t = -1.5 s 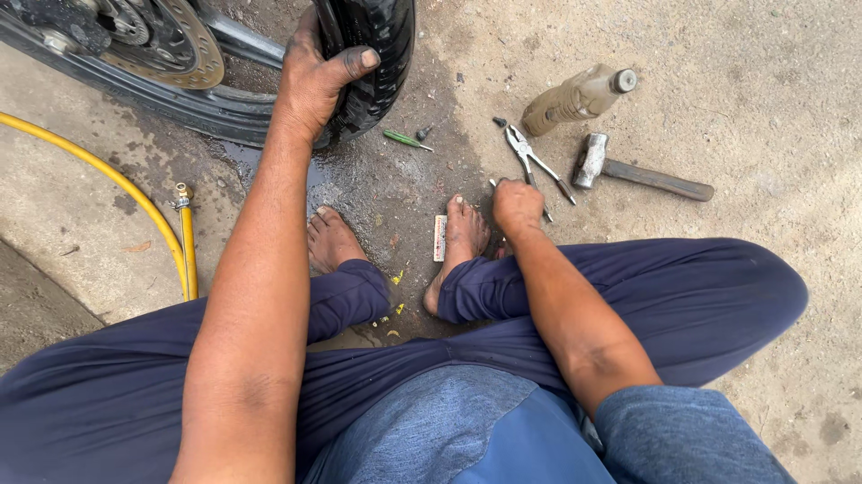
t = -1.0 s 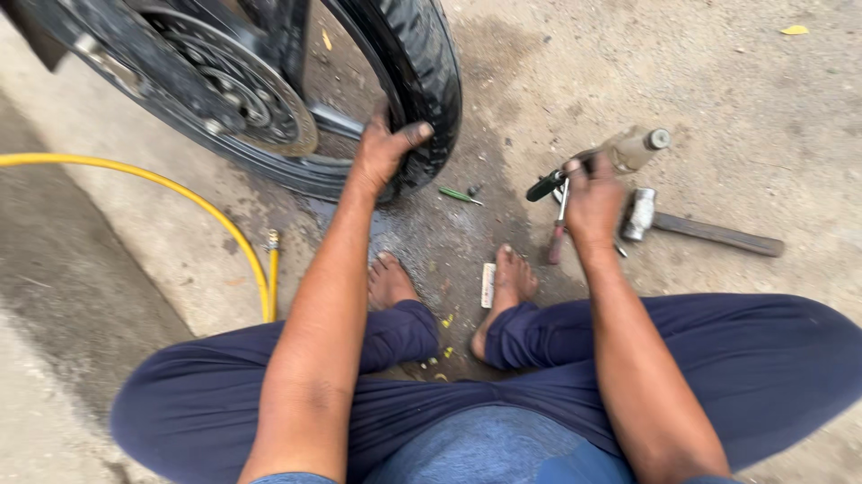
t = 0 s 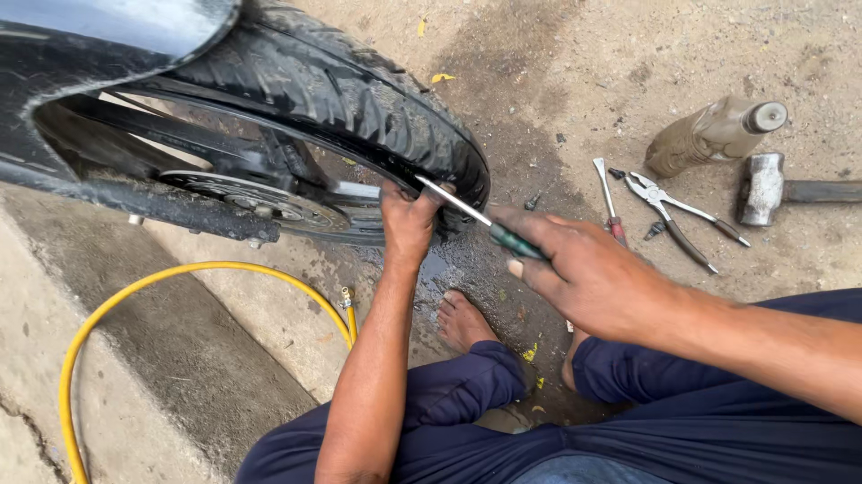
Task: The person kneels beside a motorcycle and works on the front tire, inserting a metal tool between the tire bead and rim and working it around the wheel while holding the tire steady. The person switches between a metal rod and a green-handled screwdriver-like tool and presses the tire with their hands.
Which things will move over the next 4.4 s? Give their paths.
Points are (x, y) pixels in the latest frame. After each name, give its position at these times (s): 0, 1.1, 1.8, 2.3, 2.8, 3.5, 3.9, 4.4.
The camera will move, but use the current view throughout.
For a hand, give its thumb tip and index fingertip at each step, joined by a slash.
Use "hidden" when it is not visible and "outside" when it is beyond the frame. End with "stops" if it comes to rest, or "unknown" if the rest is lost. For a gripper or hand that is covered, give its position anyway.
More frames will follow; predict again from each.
green-handled screwdriver: (488, 225) (442, 188) (442, 203) (438, 213) (438, 209) (450, 199) (451, 193) (451, 187)
left hand: (451, 186)/(437, 185) (446, 175)/(428, 159) (367, 133)/(349, 88) (364, 128)/(353, 98) (369, 128)/(363, 97) (366, 122)/(354, 84) (374, 116)/(364, 89) (371, 110)/(360, 80)
right hand: (515, 273)/(496, 212) (495, 227)/(476, 184) (447, 230)/(449, 222) (441, 235)/(442, 249) (434, 222)/(447, 202) (460, 222)/(465, 185) (447, 163)/(452, 161) (456, 207)/(480, 189)

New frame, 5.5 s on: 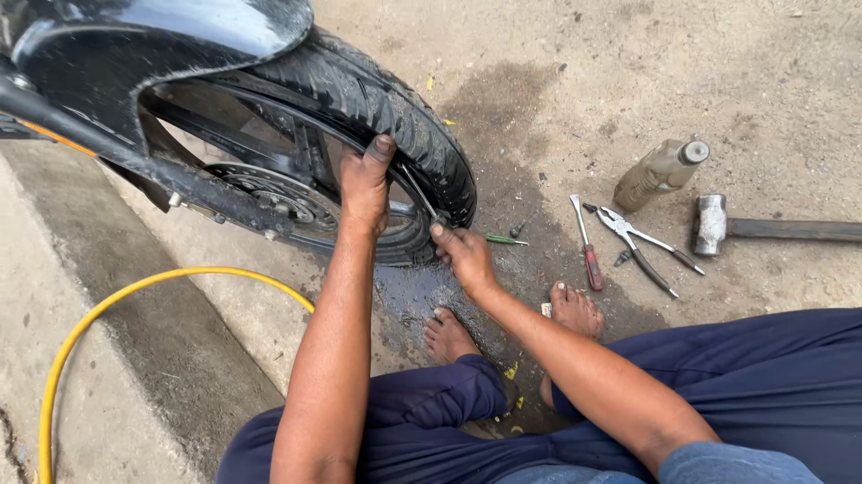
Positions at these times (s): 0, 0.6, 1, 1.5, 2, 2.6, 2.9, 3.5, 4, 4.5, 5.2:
green-handled screwdriver: (434, 215) (427, 217) (425, 223) (437, 212) (456, 214) (439, 230) (440, 225) (457, 216) (439, 226) (446, 222) (437, 228)
left hand: (386, 139)/(382, 121) (386, 137)/(382, 116) (383, 130)/(379, 116) (391, 120)/(384, 104) (384, 135)/(380, 115) (384, 140)/(380, 126) (383, 135)/(377, 116) (382, 135)/(377, 118) (384, 137)/(379, 123) (382, 136)/(375, 120) (379, 145)/(381, 131)
right hand: (430, 216)/(431, 240) (436, 221)/(427, 229) (423, 247)/(417, 247) (450, 225)/(448, 231) (483, 225)/(469, 239) (449, 247)/(438, 241) (439, 245)/(447, 229) (480, 222)/(462, 232) (449, 235)/(435, 240) (455, 235)/(453, 227) (448, 241)/(439, 245)

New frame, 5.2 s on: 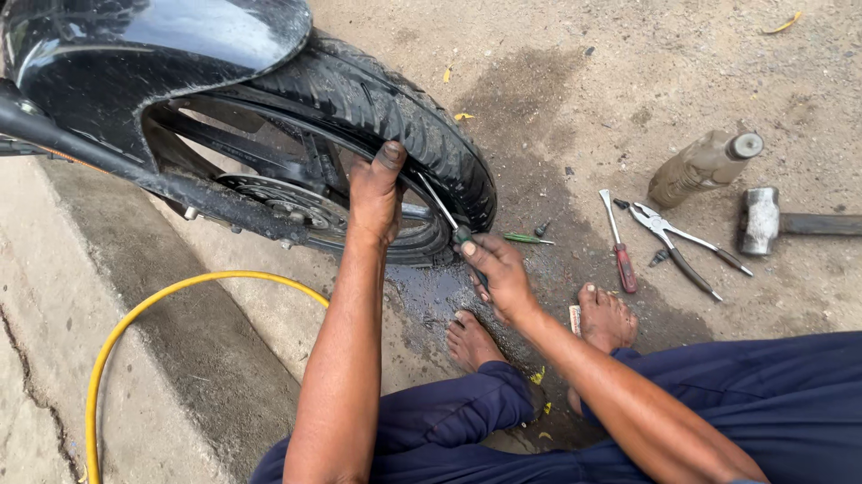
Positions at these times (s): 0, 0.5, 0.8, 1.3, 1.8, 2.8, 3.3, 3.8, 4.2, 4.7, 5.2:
green-handled screwdriver: (457, 230) (454, 235) (463, 235) (463, 242) (471, 227) (581, 324) (590, 293) stops
red-handled flat screwdriver: (617, 241) (617, 241) (617, 241) (617, 241) (617, 241) (617, 241) (620, 243) (585, 215) (523, 249) (499, 258) (470, 248)
right hand: (468, 243)/(460, 246) (464, 238)/(459, 239) (473, 243)/(473, 230) (474, 246)/(470, 246) (479, 231)/(490, 225) (574, 298)/(593, 289) (606, 238)/(635, 233) (584, 212)/(579, 217) (542, 246)/(526, 254) (507, 274)/(508, 268) (481, 243)/(463, 249)

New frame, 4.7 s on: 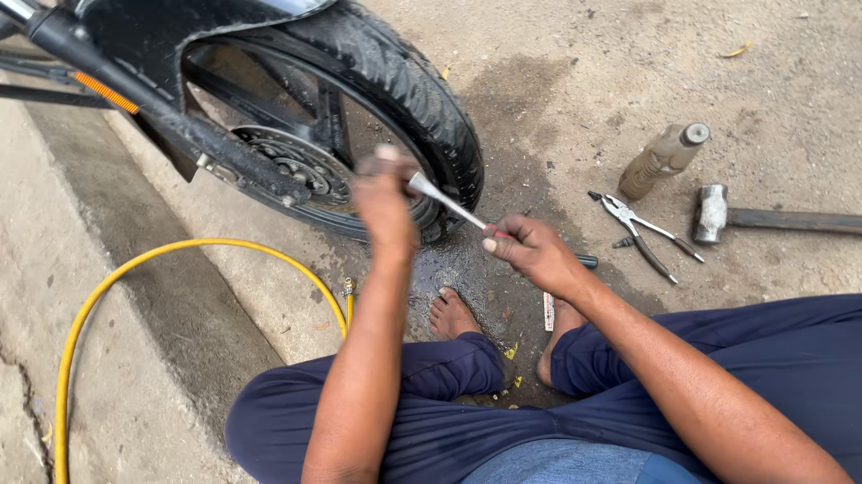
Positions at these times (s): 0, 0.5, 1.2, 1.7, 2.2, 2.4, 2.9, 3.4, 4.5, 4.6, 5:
red-handled flat screwdriver: (485, 227) (460, 216) (477, 172) (477, 173) (456, 174) (450, 153) hidden hidden (472, 198) (482, 195) (470, 172)
left hand: (389, 153)/(404, 157) (408, 124)/(400, 102) (412, 129)/(396, 113) (409, 126)/(394, 116) (410, 123)/(392, 107) (416, 122)/(409, 120) (413, 110)/(407, 89) (421, 110)/(408, 95) (409, 124)/(393, 101) stops
right hand: (490, 245)/(492, 243) (469, 216)/(452, 223) (490, 197)/(490, 187) (479, 198)/(483, 186) (450, 188)/(468, 188) (460, 178)/(472, 173) (434, 142)/(437, 134) (468, 127)/(468, 128) (488, 237)/(489, 214) (496, 234)/(491, 203) (499, 210)/(490, 192)

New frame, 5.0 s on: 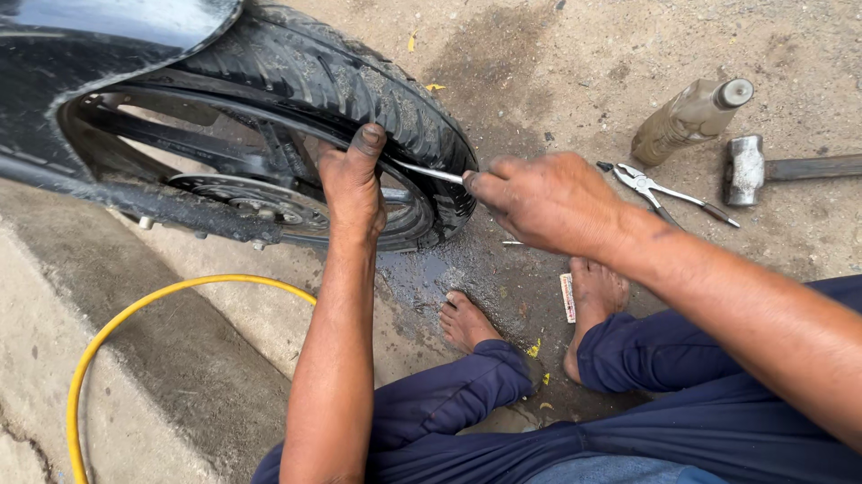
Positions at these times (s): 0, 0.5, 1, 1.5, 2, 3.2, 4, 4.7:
red-handled flat screwdriver: (459, 180) (437, 204) (454, 199) (449, 180) (457, 219) (423, 136) (457, 200) (453, 191)
left hand: (374, 129)/(352, 100) (375, 127)/(342, 103) (373, 127)/(351, 100) (378, 127)/(358, 106) (370, 115)/(360, 102) (368, 129)/(355, 107) (367, 126)/(366, 121) (366, 122)/(377, 126)
right hand: (499, 211)/(486, 191) (451, 240)/(442, 202) (473, 223)/(468, 195) (488, 217)/(469, 186) (460, 233)/(457, 199) (493, 168)/(466, 161) (477, 219)/(464, 186) (466, 209)/(462, 190)

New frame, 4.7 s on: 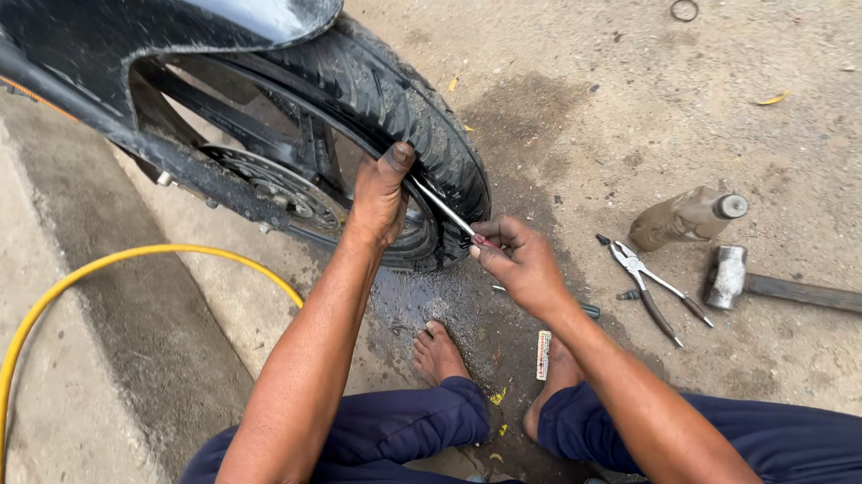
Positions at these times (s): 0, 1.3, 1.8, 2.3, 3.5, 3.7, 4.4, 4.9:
green-handled screwdriver: (585, 308) (585, 308) (585, 308) (532, 323) (403, 306) (393, 294) (396, 242) (428, 239)
red-handled flat screwdriver: (470, 233) (434, 206) (583, 292) (614, 351) stops
left hand: (402, 148)/(409, 153) (396, 145)/(403, 156) (388, 180)/(368, 164) (458, 205)/(441, 163) (467, 195)/(439, 163) (467, 196)/(442, 165) (468, 200)/(442, 168) (460, 216)/(434, 165)
right hand: (471, 250)/(471, 231) (439, 221)/(438, 200) (603, 277)/(601, 271) (551, 293)/(554, 276) (489, 252)/(486, 216) (484, 259)/(481, 218) (484, 218)/(482, 196) (449, 243)/(461, 258)

